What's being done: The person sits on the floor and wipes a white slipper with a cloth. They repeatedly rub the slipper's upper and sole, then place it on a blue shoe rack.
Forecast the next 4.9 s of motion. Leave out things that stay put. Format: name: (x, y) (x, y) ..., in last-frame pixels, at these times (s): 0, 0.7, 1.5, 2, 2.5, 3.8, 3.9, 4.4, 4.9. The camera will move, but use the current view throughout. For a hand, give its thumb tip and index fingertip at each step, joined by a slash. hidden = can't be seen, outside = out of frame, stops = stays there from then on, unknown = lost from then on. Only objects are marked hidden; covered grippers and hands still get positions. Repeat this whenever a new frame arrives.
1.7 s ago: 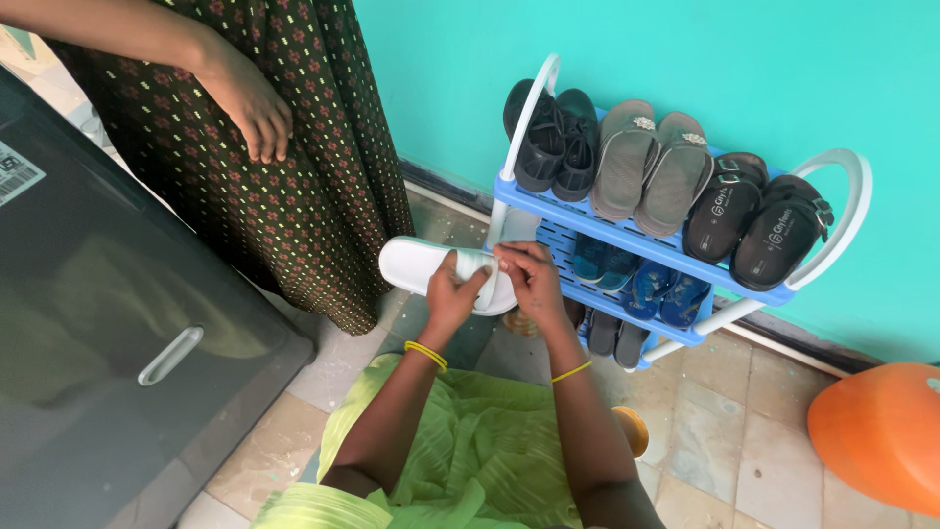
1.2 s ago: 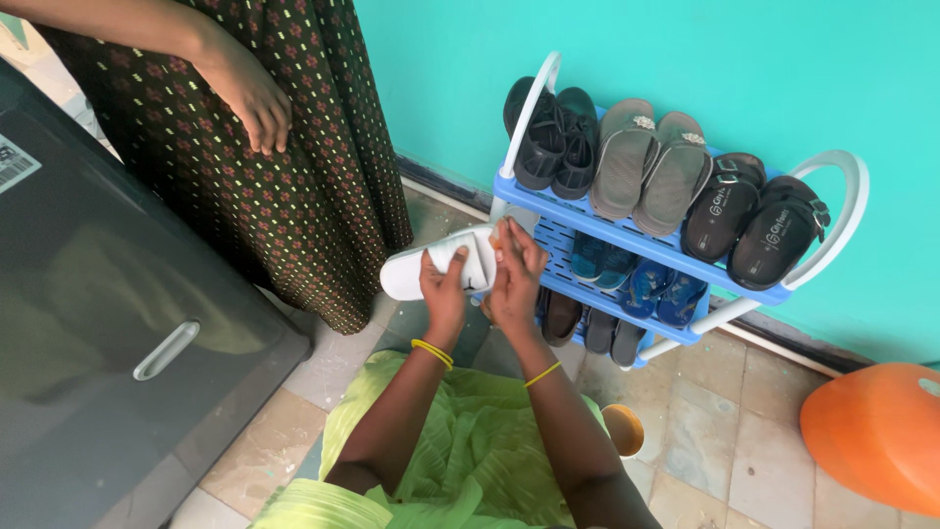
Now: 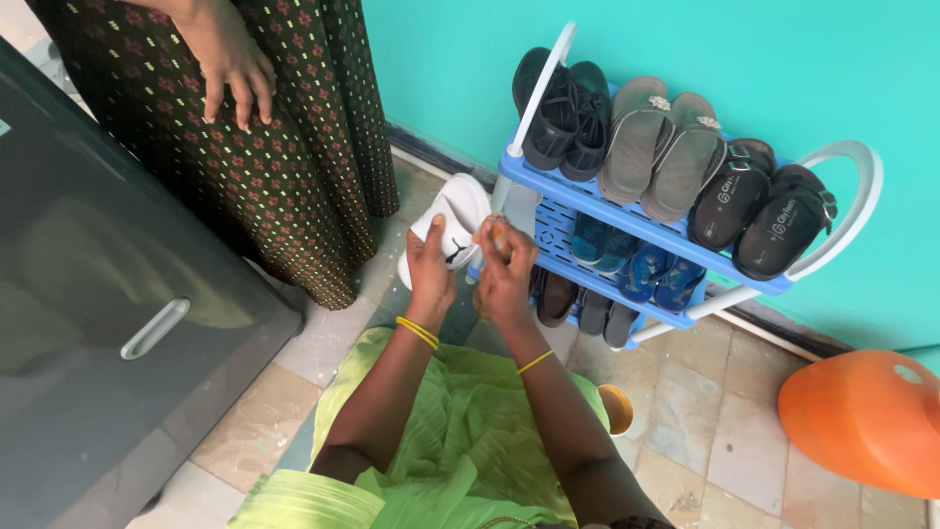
white slipper: (446, 232) (428, 237) (423, 240) (418, 231) (426, 235) (414, 231) (416, 232) (428, 241) (423, 235)
orange checkered cloth: (498, 240) (498, 232) (497, 223) (476, 303) (495, 242) (485, 302) (488, 304) (495, 306) (484, 312)
left hand: (436, 220)/(434, 214) (486, 249)/(461, 230) (479, 235)/(456, 234) (459, 222)/(442, 219) (479, 236)/(457, 225) (451, 231)/(438, 220) (456, 235)/(440, 223) (481, 252)/(468, 238) (464, 241)/(452, 226)
right hand: (491, 261)/(483, 229) (506, 253)/(493, 218) (497, 248)/(491, 225) (483, 263)/(484, 242) (506, 252)/(500, 231) (490, 254)/(500, 243) (495, 249)/(504, 244) (508, 246)/(511, 240) (486, 255)/(491, 251)

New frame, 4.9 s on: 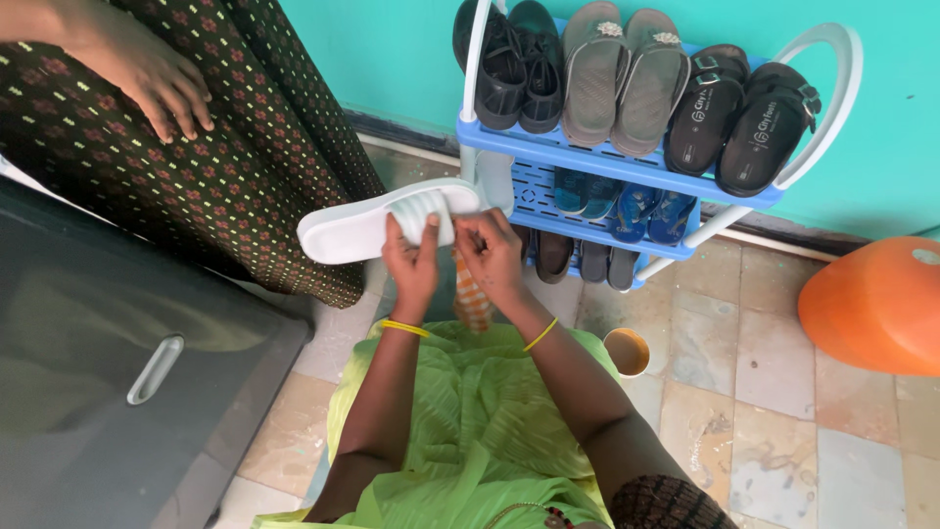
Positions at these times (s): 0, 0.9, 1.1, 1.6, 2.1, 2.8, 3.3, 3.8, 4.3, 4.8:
white slipper: (389, 220) (370, 217) (375, 215) (393, 216) (371, 223) (400, 226) (397, 224) (412, 212) (402, 222) (395, 219)
orange checkered cloth: (468, 287) (485, 276) (467, 259) (472, 266) (468, 255) (468, 262) (419, 196) (432, 229) (455, 221) (435, 235)
left hand: (433, 218)/(418, 205) (402, 210)/(389, 199) (416, 211)/(404, 203) (451, 223)/(431, 219) (418, 214)/(404, 211) (450, 226)/(443, 215) (406, 237)/(415, 198) (387, 230)/(418, 189) (414, 250)/(441, 202) (385, 241)/(409, 197)
right hand: (459, 228)/(463, 223) (477, 228)/(481, 215) (474, 217)/(478, 203) (473, 202)/(466, 189) (465, 192)/(459, 180) (465, 193)/(458, 180) (431, 226)/(426, 195) (450, 249)/(436, 230) (467, 214)/(452, 189) (455, 256)/(439, 236)

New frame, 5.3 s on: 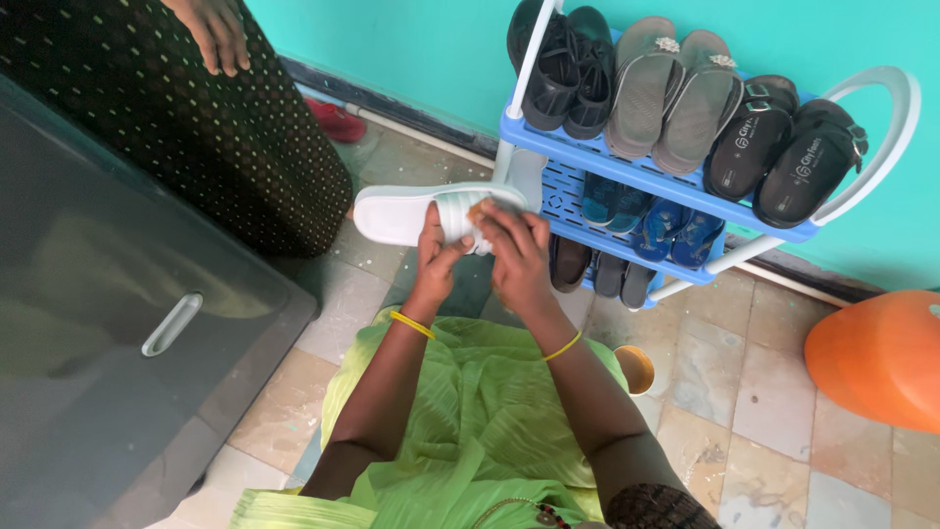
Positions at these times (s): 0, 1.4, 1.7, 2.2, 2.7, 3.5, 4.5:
orange checkered cloth: (480, 212) (496, 233) (517, 274) (501, 242) (518, 234) stops
left hand: (468, 240)/(460, 199) (488, 250)/(473, 204) (497, 252)/(482, 206) (481, 222)/(458, 195) (496, 242)/(447, 191) (496, 233)/(447, 202) (492, 251)/(459, 205)
right hand: (496, 240)/(480, 218) (502, 249)/(488, 233) (518, 231)/(519, 207) (488, 250)/(521, 204) (544, 236)/(537, 236) (518, 241)/(549, 208) (514, 266)/(498, 237)

